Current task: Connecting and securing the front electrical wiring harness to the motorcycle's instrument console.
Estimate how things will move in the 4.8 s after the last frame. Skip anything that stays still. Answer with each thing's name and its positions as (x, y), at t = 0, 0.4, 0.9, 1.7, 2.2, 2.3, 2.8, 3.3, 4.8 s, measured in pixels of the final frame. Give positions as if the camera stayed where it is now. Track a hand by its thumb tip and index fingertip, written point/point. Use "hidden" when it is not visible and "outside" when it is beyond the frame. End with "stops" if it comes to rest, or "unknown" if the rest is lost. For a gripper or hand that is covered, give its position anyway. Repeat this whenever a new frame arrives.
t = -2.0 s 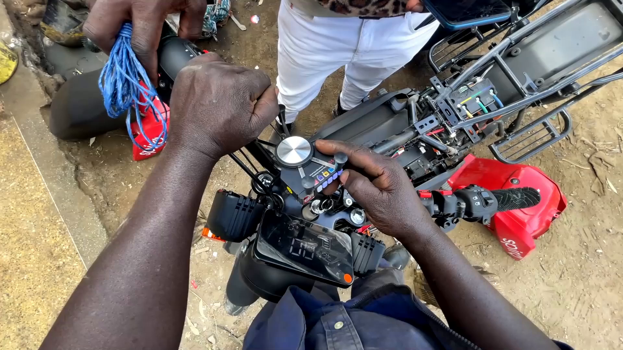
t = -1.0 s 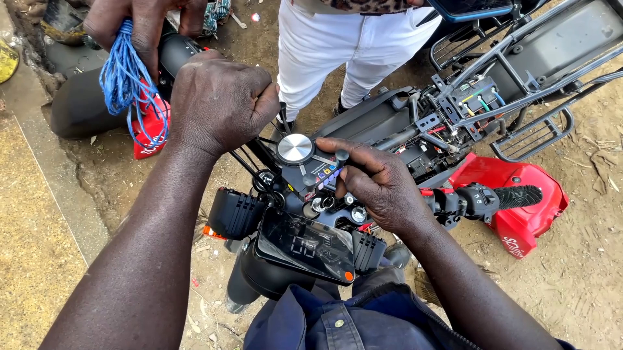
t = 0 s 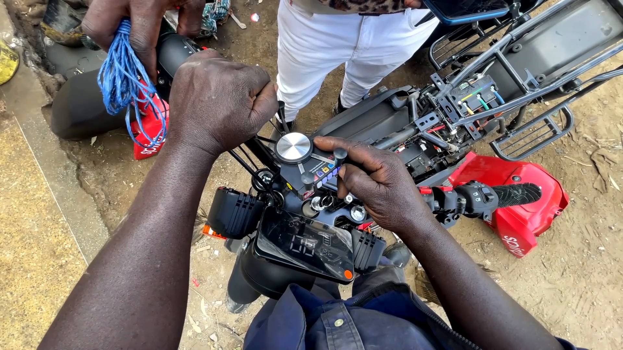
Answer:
left hand: (270, 84)/(249, 98) (270, 83)/(247, 99) (273, 84)/(248, 99) (261, 79)/(272, 80) (258, 98)/(270, 106) (260, 102)/(271, 110) (260, 120)/(278, 108) (256, 83)/(270, 90) (263, 74)/(254, 81)
right hand: (343, 170)/(316, 143) (344, 170)/(317, 143) (343, 170)/(317, 143) (361, 118)/(314, 121) (365, 130)/(321, 132) (364, 134)/(322, 136) (370, 142)/(331, 146) (340, 180)/(335, 117) (331, 182)/(314, 142)

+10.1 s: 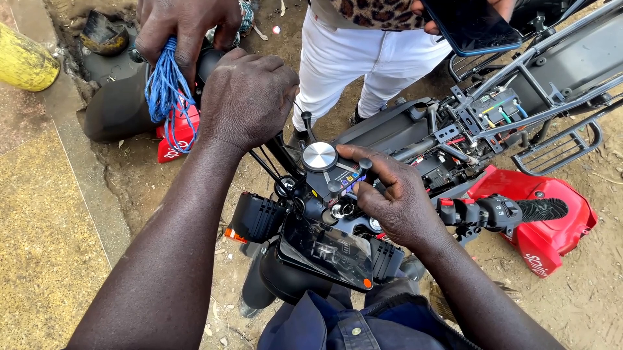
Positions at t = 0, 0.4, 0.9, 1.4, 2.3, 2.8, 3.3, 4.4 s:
right hand: (361, 186)/(340, 152) (360, 186)/(340, 151) (358, 188)/(340, 151) (358, 188)/(339, 152) (359, 187)/(341, 152) (355, 185)/(342, 152) (348, 192)/(341, 152) (348, 193)/(339, 152)

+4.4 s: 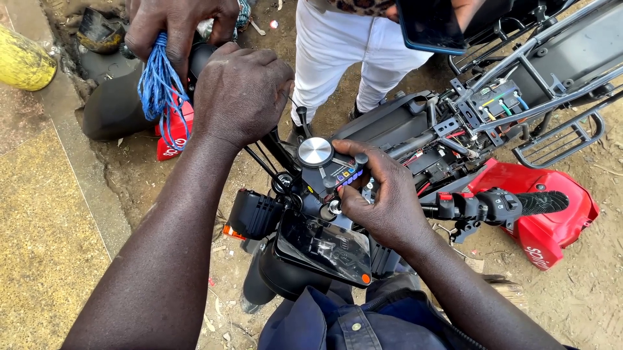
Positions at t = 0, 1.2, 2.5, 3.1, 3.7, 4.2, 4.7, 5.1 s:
left hand: (289, 82)/(281, 83) (289, 83)/(280, 84) (291, 86)/(281, 82) (314, 199)/(291, 151) (337, 203)/(309, 158) stops
right hand: (344, 189)/(335, 147) (345, 189)/(334, 148) (512, 171)/(508, 160) (508, 176)/(501, 170) (510, 176)/(500, 173) stops

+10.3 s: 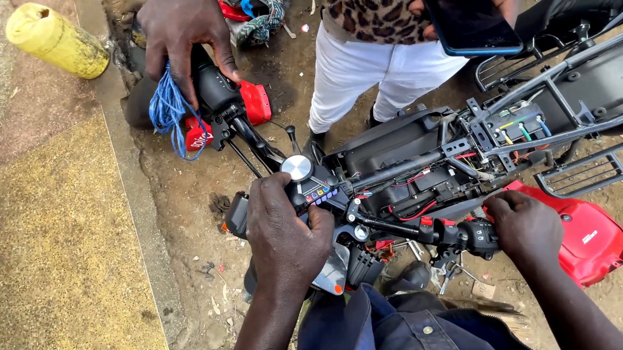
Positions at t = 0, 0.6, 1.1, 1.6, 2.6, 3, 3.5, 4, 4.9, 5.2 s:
left hand: (311, 210)/(288, 181) (312, 210)/(288, 180) (311, 209)/(288, 180) (311, 213)/(289, 179) (312, 212)/(292, 180) (312, 213)/(292, 179) (311, 213)/(291, 179) (312, 213)/(292, 180) (257, 119)/(265, 116) (276, 100)/(279, 99)
right hand: (494, 199)/(486, 204) (494, 202)/(489, 208) (495, 201)/(487, 206) (496, 202)/(489, 207) (496, 202)/(491, 209) (497, 203)/(490, 208) (496, 202)/(492, 209) (496, 202)/(492, 210) (490, 200)/(487, 205) (368, 195)/(361, 153)

